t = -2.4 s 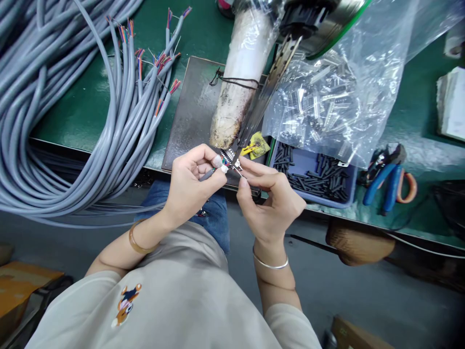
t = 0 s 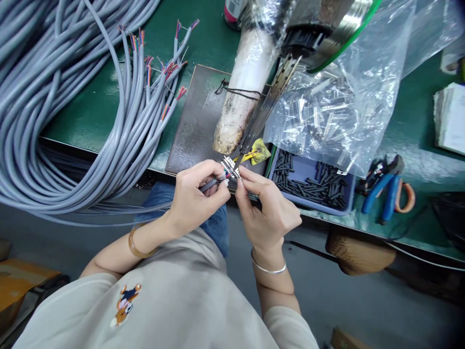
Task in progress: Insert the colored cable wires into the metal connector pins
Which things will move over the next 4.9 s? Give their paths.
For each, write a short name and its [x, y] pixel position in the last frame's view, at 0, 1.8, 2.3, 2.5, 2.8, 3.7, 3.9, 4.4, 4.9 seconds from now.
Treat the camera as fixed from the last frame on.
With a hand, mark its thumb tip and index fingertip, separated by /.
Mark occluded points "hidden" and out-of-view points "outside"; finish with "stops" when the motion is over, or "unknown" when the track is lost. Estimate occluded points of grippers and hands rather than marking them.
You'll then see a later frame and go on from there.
gray cable with metal connector attached: [224, 175] [202, 198] [202, 198] [202, 198] [202, 198] [202, 198] [202, 198] [202, 198] hidden
thin solder wire: hidden [248, 163] [248, 163] [248, 163] [248, 163] [311, 195] [310, 190] [322, 192] [310, 195]

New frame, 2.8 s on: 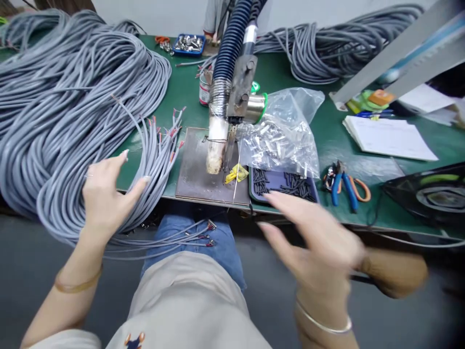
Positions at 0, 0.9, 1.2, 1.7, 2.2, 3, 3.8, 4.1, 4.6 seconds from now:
thin solder wire: [237, 179] [288, 199] [281, 193] [291, 194] [286, 199] hidden hidden hidden hidden

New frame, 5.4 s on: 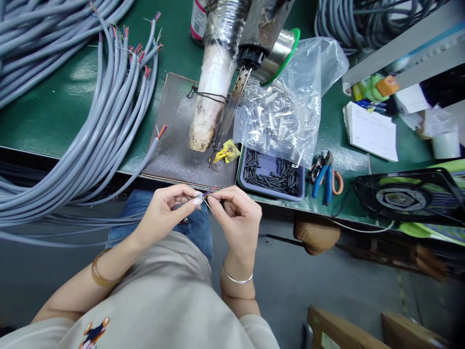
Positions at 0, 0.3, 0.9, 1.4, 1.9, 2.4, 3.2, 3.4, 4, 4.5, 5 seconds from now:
left hand: [204, 204]/[202, 201] [204, 203]/[203, 201] [197, 193]/[195, 193] [201, 200]/[199, 199] [206, 202]/[202, 201] [202, 199]/[202, 199] [203, 202]/[204, 202] [203, 202]/[204, 204] [211, 204]/[212, 207] [208, 205]/[205, 209] [208, 208]/[203, 211]
right hand: [210, 196]/[207, 201] [207, 198]/[207, 201] [227, 194]/[224, 195] [209, 193]/[206, 199] [207, 195]/[207, 199] [208, 197]/[207, 200] [209, 195]/[207, 197] [209, 195]/[207, 197] [209, 199]/[208, 201] [220, 189]/[217, 206] [207, 196]/[204, 204]

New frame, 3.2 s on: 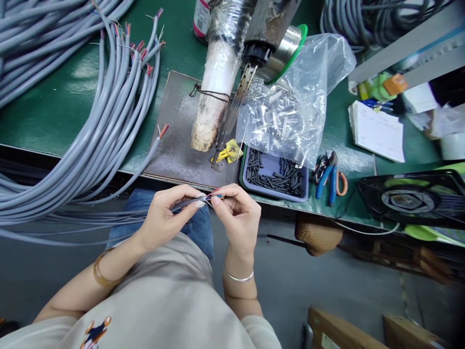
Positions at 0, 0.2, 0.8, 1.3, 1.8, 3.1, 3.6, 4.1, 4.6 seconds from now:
gray cable with exposed colored wires: [201, 201] [201, 201] [203, 202] [204, 204] [203, 203] [176, 187] [181, 190] [182, 188] [191, 186]
metal multi-pin connector: hidden hidden hidden hidden hidden hidden [291, 155] [276, 165] [270, 162]
left hand: [205, 202]/[205, 203] [205, 202]/[206, 204] [214, 205]/[214, 208] [210, 206]/[207, 210] [211, 209]/[205, 212] [184, 190]/[174, 189] [187, 192]/[179, 192] [188, 191]/[180, 191] [199, 188]/[191, 188]
right hand: [211, 195]/[209, 198] [211, 196]/[209, 197] [211, 199]/[210, 202] [223, 190]/[219, 207] [209, 196]/[206, 205] [305, 154]/[300, 158] [296, 155]/[297, 161] [313, 157]/[310, 160] [274, 163]/[275, 167]

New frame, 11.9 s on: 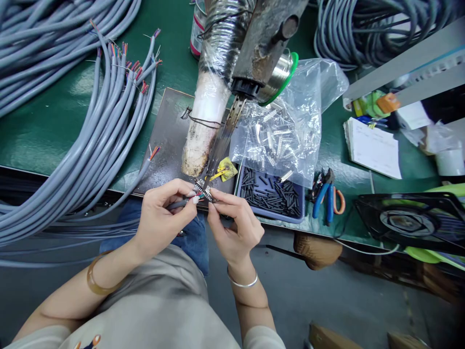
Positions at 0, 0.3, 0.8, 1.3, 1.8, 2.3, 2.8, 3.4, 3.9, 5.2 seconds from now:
gray cable with exposed colored wires: [194, 198] [195, 198] [193, 197] [193, 197] [193, 196] [193, 199] [194, 196] [194, 205] [184, 211] [190, 195]
metal multi-pin connector: [204, 191] [205, 191] [204, 191] [205, 191] [205, 190] [204, 192] [206, 189] [205, 197] [202, 204] [198, 188]
left hand: [198, 200]/[195, 204] [197, 199]/[196, 205] [195, 197]/[191, 203] [195, 197]/[192, 203] [196, 196]/[192, 202] [196, 200]/[193, 207] [198, 198]/[195, 204] [202, 209]/[194, 199] [191, 212]/[195, 207] [196, 196]/[188, 200]
right hand: [209, 204]/[209, 209] [210, 203]/[210, 209] [209, 203]/[209, 209] [209, 202]/[209, 209] [209, 204]/[208, 208] [209, 204]/[208, 209] [209, 201]/[207, 205] [212, 206]/[211, 213] [242, 219]/[256, 213] [209, 207]/[208, 214]

